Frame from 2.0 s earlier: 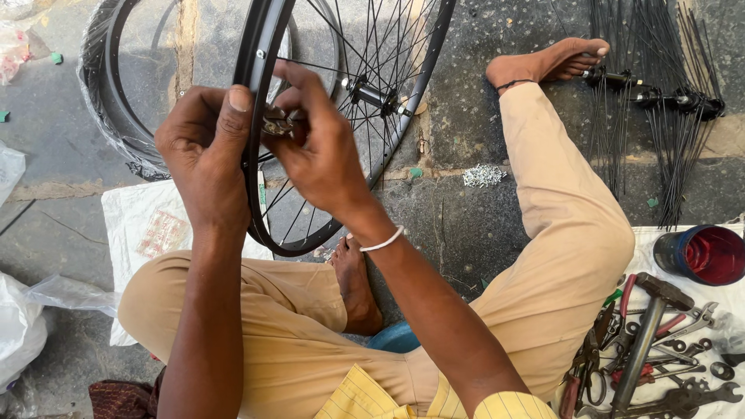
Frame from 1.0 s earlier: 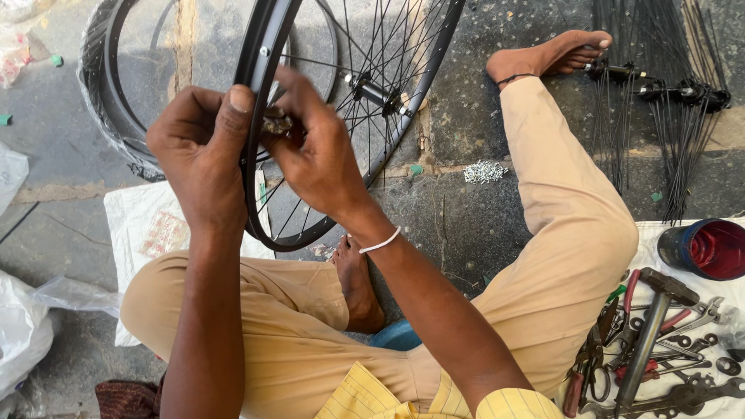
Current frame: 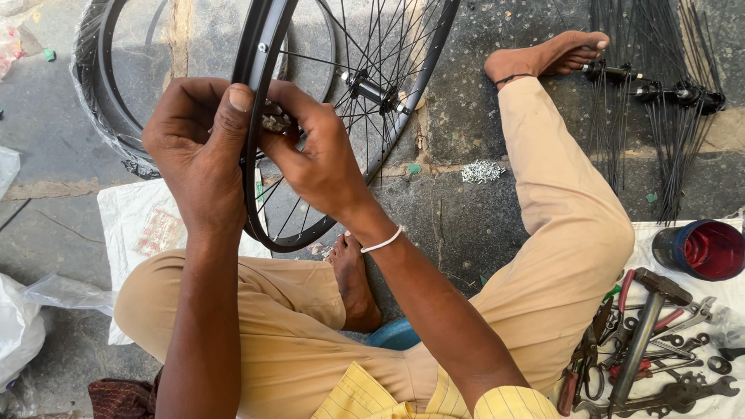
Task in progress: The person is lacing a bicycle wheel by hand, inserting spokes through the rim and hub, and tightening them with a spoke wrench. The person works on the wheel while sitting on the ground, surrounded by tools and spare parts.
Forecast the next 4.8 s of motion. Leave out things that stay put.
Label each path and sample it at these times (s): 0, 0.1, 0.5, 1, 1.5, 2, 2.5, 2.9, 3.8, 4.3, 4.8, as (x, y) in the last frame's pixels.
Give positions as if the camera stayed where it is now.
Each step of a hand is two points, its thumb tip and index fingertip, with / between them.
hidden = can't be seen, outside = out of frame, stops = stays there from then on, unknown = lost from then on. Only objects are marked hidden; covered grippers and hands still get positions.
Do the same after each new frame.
black spoked bicycle wheel: (349, 93) (347, 92) (338, 94) (336, 108) (316, 91) (311, 92) (316, 63) (329, 58) (333, 77) (322, 72) (310, 72)
round metal spoke wrench: (275, 119) (274, 111) (411, 77) (431, 210) stops
left hand: (236, 96)/(236, 109) (239, 93)/(238, 107) (321, 146)/(278, 116) (339, 125)/(323, 80) (354, 133)/(325, 83) (356, 132)/(318, 89) (370, 133)/(340, 86) (399, 140)/(365, 72) (427, 141)/(392, 92) (378, 93)/(375, 96) (236, 90)/(251, 56)
right hand: (257, 136)/(254, 95) (263, 147)/(262, 110) (411, 102)/(422, 104) (452, 198)/(464, 196) (487, 180)/(493, 183) (467, 160)/(475, 166) (366, 89)/(360, 83) (416, 58)/(422, 48) (377, 84)/(353, 33) (425, 42)/(419, 28) (288, 116)/(266, 97)

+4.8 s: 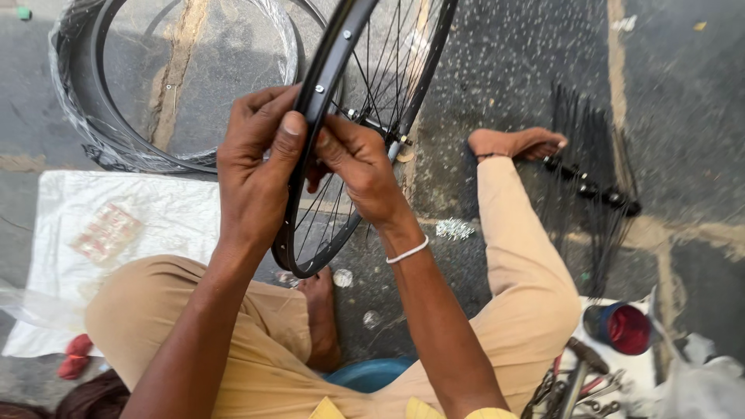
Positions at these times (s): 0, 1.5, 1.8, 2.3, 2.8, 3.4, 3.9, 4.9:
black spoked bicycle wheel: (363, 122) (363, 165) (356, 167) (374, 156) (386, 145) (380, 142) (379, 143) (374, 144)
round metal spoke wrench: (406, 256) (406, 256) (405, 256) (383, 186) (348, 144) (332, 145) (344, 145) (335, 143)
left hand: (296, 123)/(310, 95) (291, 138)/(308, 135) (285, 130)/(305, 137) (296, 116)/(301, 97) (299, 120)/(302, 90) (279, 113)/(277, 122) (284, 113)/(291, 129) (282, 108)/(289, 131)
right hand: (323, 152)/(304, 130) (428, 263)/(429, 251) (405, 269)/(404, 254) (373, 199)/(375, 197) (309, 148)/(323, 120) (289, 152)/(289, 112) (301, 149)/(318, 136) (289, 141)/(314, 126)

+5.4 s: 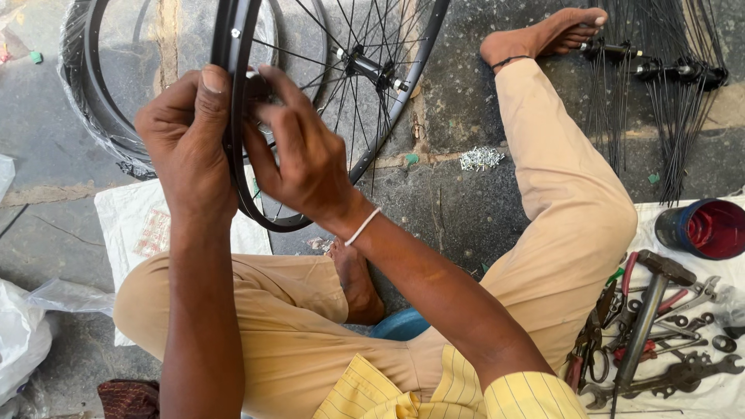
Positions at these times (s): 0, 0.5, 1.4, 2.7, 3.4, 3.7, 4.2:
black spoked bicycle wheel: (338, 79) (330, 81) (334, 81) (326, 97) (331, 91) (336, 89) (329, 87)
round metal spoke wrench: (256, 87) (255, 93) (260, 89) hidden (438, 192) stops
left hand: (211, 72)/(242, 100) (205, 70)/(234, 95) (212, 74)/(241, 92) (356, 132)/(325, 82) (353, 142)/(328, 103) (364, 144)/(337, 102) (351, 133)/(325, 96)
right hand: (251, 115)/(265, 96) (247, 104)/(263, 89) (250, 101)/(264, 77) (376, 123)/(368, 119) (388, 111)/(395, 118) (386, 110)/(396, 122) (381, 115)/(392, 105)

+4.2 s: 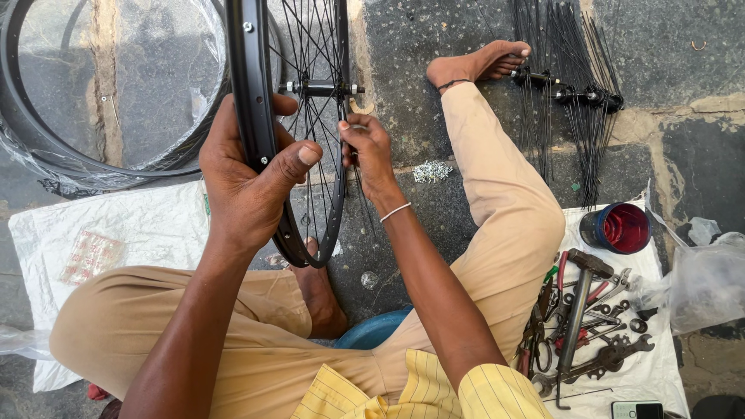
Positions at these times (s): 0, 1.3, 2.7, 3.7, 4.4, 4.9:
black spoked bicycle wheel: (293, 102) (271, 114) (266, 96) (258, 97) (261, 100) (252, 97)
small silver spoke nipple: (264, 159) (245, 170) outside (263, 40) (261, 38) (252, 33)
small silver spoke nipple: hidden (431, 182) hidden hidden hidden (260, 103)
left hand: (316, 146)/(289, 111) (307, 134)/(252, 110) (356, 137)/(314, 104) (255, 96)/(257, 46) (251, 96)/(256, 47) (227, 96)/(231, 47)
right hand: (339, 130)/(348, 121) (427, 179)/(434, 181) (318, 89)/(289, 34) (316, 102)/(293, 77) (315, 108)/(288, 75) (305, 100)/(282, 63)

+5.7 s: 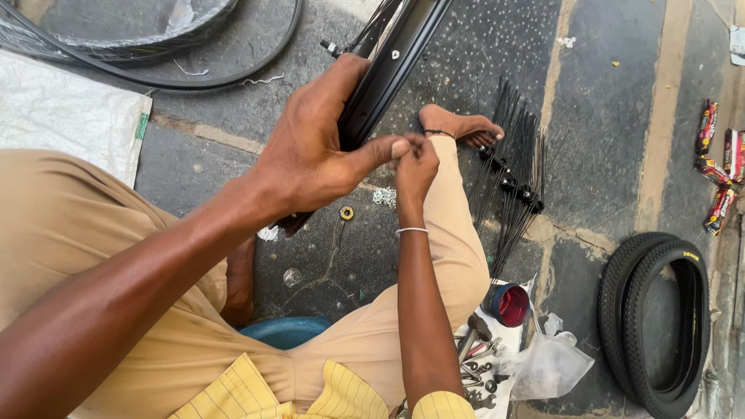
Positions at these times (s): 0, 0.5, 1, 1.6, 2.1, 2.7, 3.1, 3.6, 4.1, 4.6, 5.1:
black spoked bicycle wheel: (367, 87) (385, 71) (380, 72) (353, 72) (342, 78) (352, 59) (352, 46) (360, 52) (362, 51) (367, 47) (340, 96)
small silver spoke nipple: (395, 54) (404, 58) (405, 54) (421, 50) outside (375, 31) (369, 20) (374, 28) (373, 26) (372, 23) hidden
left hand: (414, 148)/(388, 87) (403, 167)/(388, 79) (406, 169)/(390, 122) (418, 164)/(391, 123) (425, 161)/(389, 125) (349, 74)/(355, 27) (331, 63)/(343, 16) (328, 64)/(345, 25) (329, 64)/(345, 24) (327, 63)/(344, 18) (312, 58)/(324, 14)
right hand: (401, 146)/(403, 140) (373, 200)/(383, 203) (388, 192)/(390, 199) (422, 103)/(423, 72) (404, 118)/(412, 53) (369, 116)/(357, 66) (354, 100)/(341, 73) (352, 105)/(346, 66) (342, 110)/(342, 66) (358, 87)/(335, 61) (379, 158)/(380, 150)

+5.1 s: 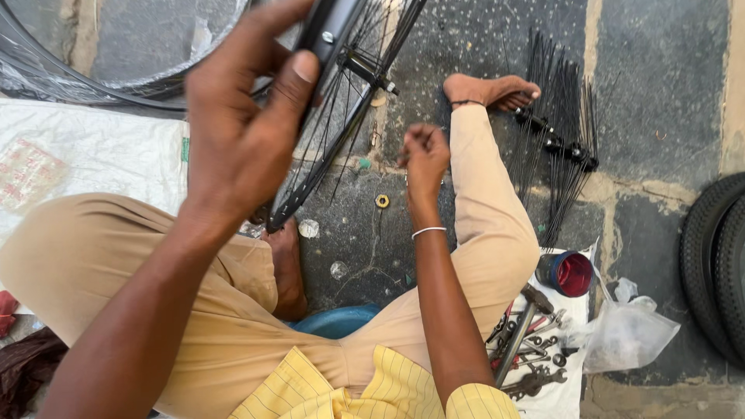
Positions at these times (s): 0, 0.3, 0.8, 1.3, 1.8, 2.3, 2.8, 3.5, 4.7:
black spoked bicycle wheel: (340, 87) (316, 105) (320, 76) (333, 74) (336, 70) (345, 78) (377, 72) (387, 62) (368, 79)
round metal spoke wrench: (382, 201) (379, 201) (342, 102) (256, 54) (275, 44) (340, 162) (372, 222) stops
left hand: (306, 56)/(310, 8) (223, 39)/(237, 62) outside (220, 4)/outside (227, 4)/(211, 44) (264, 30)/(259, 86) (392, 139)/(368, 89) (389, 148)/(367, 116) (413, 136)/(375, 96)
right hand: (405, 141)/(405, 133) (380, 214)/(379, 201) (335, 124)/(341, 118) (261, 72)/(248, 22) (251, 81)/(254, 33) (392, 135)/(393, 154) (381, 139)/(384, 136) (362, 100)/(367, 109) (409, 186)/(417, 189)

